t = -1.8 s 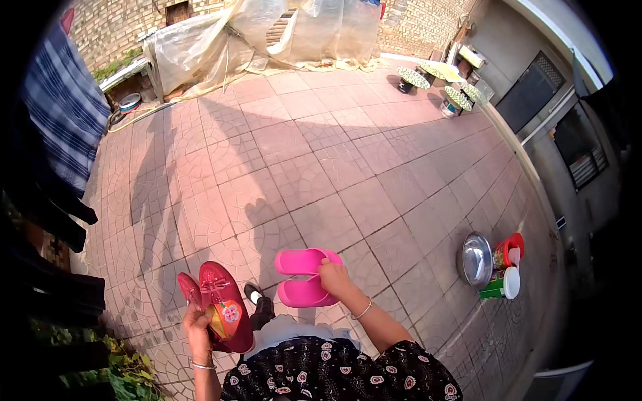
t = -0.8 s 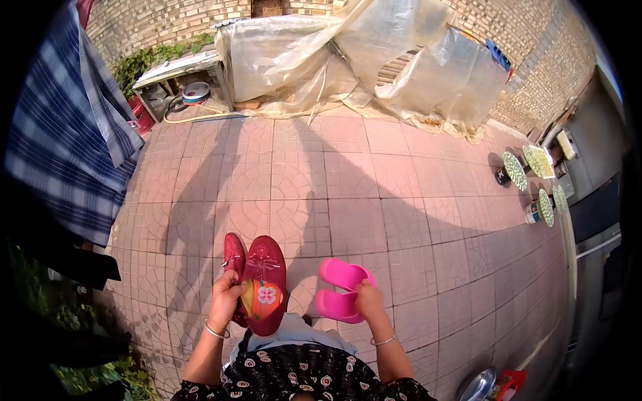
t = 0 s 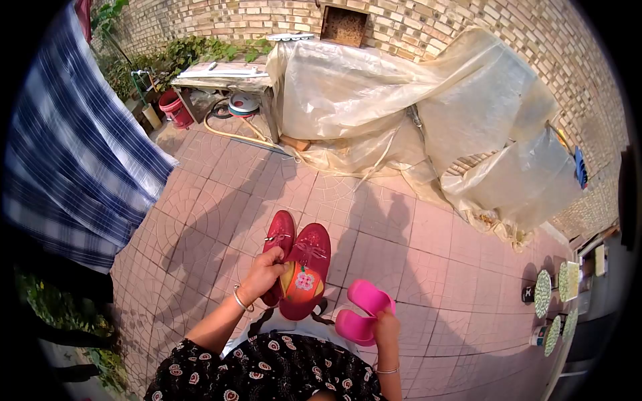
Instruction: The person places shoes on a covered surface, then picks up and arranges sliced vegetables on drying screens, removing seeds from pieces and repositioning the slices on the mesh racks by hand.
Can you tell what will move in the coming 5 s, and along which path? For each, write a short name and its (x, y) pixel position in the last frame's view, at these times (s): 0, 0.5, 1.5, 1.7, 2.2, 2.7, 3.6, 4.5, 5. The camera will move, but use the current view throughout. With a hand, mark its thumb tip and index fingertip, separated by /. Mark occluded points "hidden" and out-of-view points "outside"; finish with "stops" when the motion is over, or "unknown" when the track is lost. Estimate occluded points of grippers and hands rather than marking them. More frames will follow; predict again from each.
red loafer with floral insole: (278, 249) (314, 154) (365, 63) (368, 55) stops
red loafer with floral insole: (306, 271) (340, 163) (387, 66) (388, 57) (388, 53) (388, 57) (391, 54) (392, 55) (392, 59)
pair of pink slippers: (364, 313) (391, 201) (415, 99) (414, 79) (415, 57) (411, 62) (412, 54) stops
left hand: (287, 265)/(282, 263) (324, 160)/(320, 158) (375, 64)/(373, 63) (378, 55)/(377, 54) (380, 49)/(379, 49) (380, 54)/(379, 53) (377, 51)/(372, 47) (368, 43)/(366, 51) (402, 65)/(402, 71)
right hand: (379, 319)/(378, 318) (407, 211)/(405, 211) (424, 108)/(423, 108) (422, 88)/(422, 87) (423, 63)/(423, 63) (412, 65)/(413, 66) (412, 66)/(411, 61) (391, 58)/(393, 52) (425, 24)/(419, 24)

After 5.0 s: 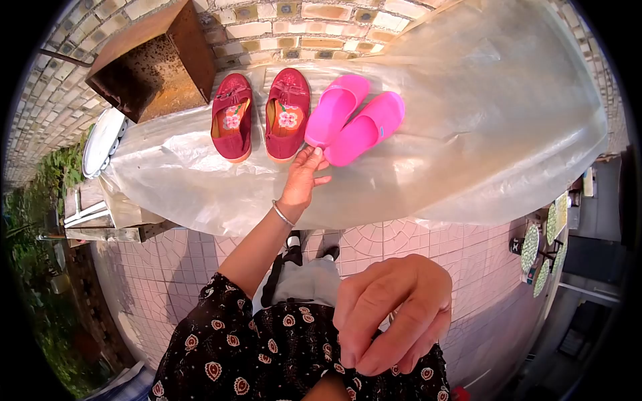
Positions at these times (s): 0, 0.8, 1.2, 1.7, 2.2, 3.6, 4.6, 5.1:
pair of pink slippers: (353, 120) (396, 144) (396, 144) (396, 144) (396, 144) hidden hidden hidden
left hand: (318, 148)/(321, 150) (347, 186)/(351, 196) (398, 304)/(395, 306) (422, 295)/(414, 290) (469, 273)/(463, 272) (527, 270)/(525, 268) (544, 258)/(542, 257) (552, 237)/(550, 237)
right hand: (415, 357)/(369, 363) outside outside (515, 358)/(508, 356) (493, 283)/(484, 285) (533, 287)/(529, 287) (549, 268)/(547, 268) (551, 258)/(550, 259)

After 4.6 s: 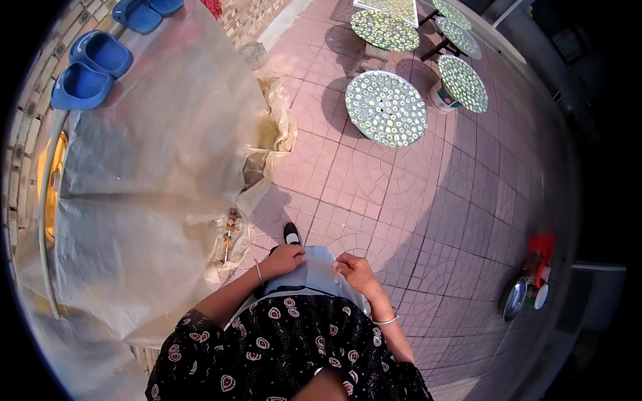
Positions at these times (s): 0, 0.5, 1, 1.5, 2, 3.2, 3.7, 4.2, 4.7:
left hand: (303, 259)/(303, 254) (298, 163)/(298, 164) (310, 104)/(310, 106) (320, 40)/(319, 44) (347, 34)/(344, 38) (351, 3)/(349, 6) (334, 14)/(333, 15) (325, 21)/(328, 21) (326, 23)/(326, 21)
right hand: (334, 265)/(335, 265) (354, 186)/(354, 189) (371, 95)/(371, 99) (365, 62)/(364, 64) (378, 55)/(377, 57) (373, 20)/(372, 22) (387, 27)/(386, 27) (394, 40)/(395, 41) (398, 45)/(402, 47)

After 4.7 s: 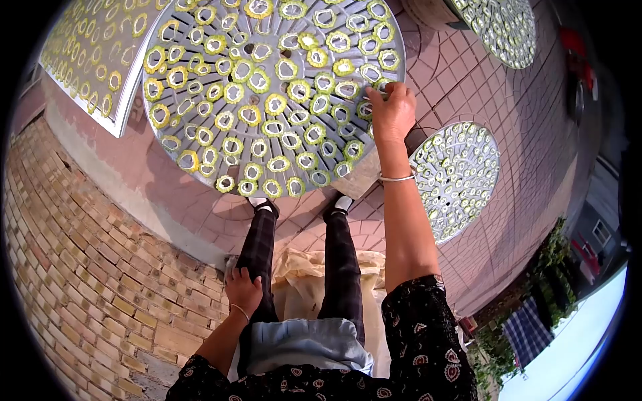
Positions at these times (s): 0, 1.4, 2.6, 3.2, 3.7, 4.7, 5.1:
bitter melon ring slice: (381, 87) (386, 110) (386, 114) (373, 116) (385, 115) (391, 114) (385, 116)
right hand: (371, 93)/(387, 93) (392, 116)/(400, 120) (389, 120)/(396, 117) (366, 115)/(370, 116) (391, 111)/(397, 112) (391, 126)/(394, 123) (390, 130)/(391, 126)

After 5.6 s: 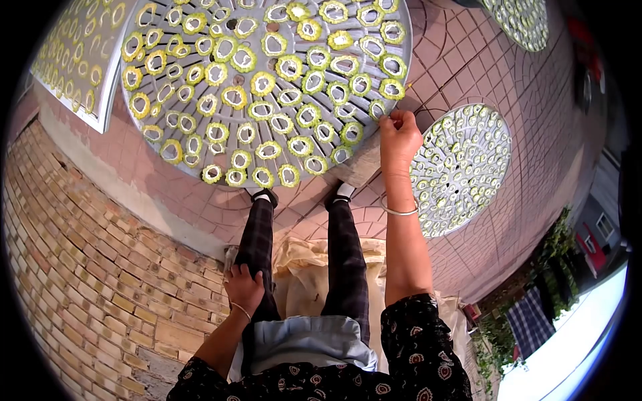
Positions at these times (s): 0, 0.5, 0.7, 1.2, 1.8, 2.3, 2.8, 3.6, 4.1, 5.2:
bitter melon ring slice: (351, 133) (351, 133) (351, 133) (351, 133) (351, 133) (351, 133) (351, 133) (351, 133) hidden (337, 120)
right hand: (384, 118)/(394, 116) (380, 114)/(386, 108) (379, 113)/(385, 109) (378, 114)/(382, 112) (387, 116)/(391, 116) (385, 123)/(382, 117) (385, 121)/(387, 113) (353, 132)/(357, 125) (340, 117)/(345, 114) (347, 117)/(343, 109)

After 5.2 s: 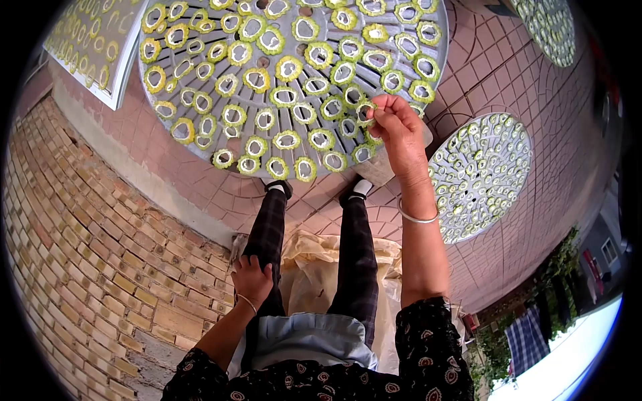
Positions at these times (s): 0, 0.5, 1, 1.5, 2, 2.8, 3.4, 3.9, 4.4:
bitter melon ring slice: (366, 113) (377, 133) (376, 132) (381, 137) (372, 203) (369, 242) (364, 243) (359, 239) (334, 220)
bitter melon ring slice: hidden hidden hidden hidden hidden (369, 236) (367, 237) (369, 221) (387, 160)
left hand: (269, 266)/(254, 262) (269, 266)/(254, 261) (269, 266)/(254, 261) (269, 266)/(256, 260) (357, 236)/(357, 215) (360, 243)/(360, 245) (356, 240)/(357, 241) (345, 232)/(351, 231) (314, 218)/(321, 219)
right hand: (378, 112)/(374, 103) (396, 105)/(398, 100) (384, 135)/(390, 133) (389, 140)/(391, 141) (384, 203)/(389, 201) (365, 248)/(373, 235) (378, 230)/(372, 233) (375, 222)/(371, 222) (392, 161)/(390, 163)

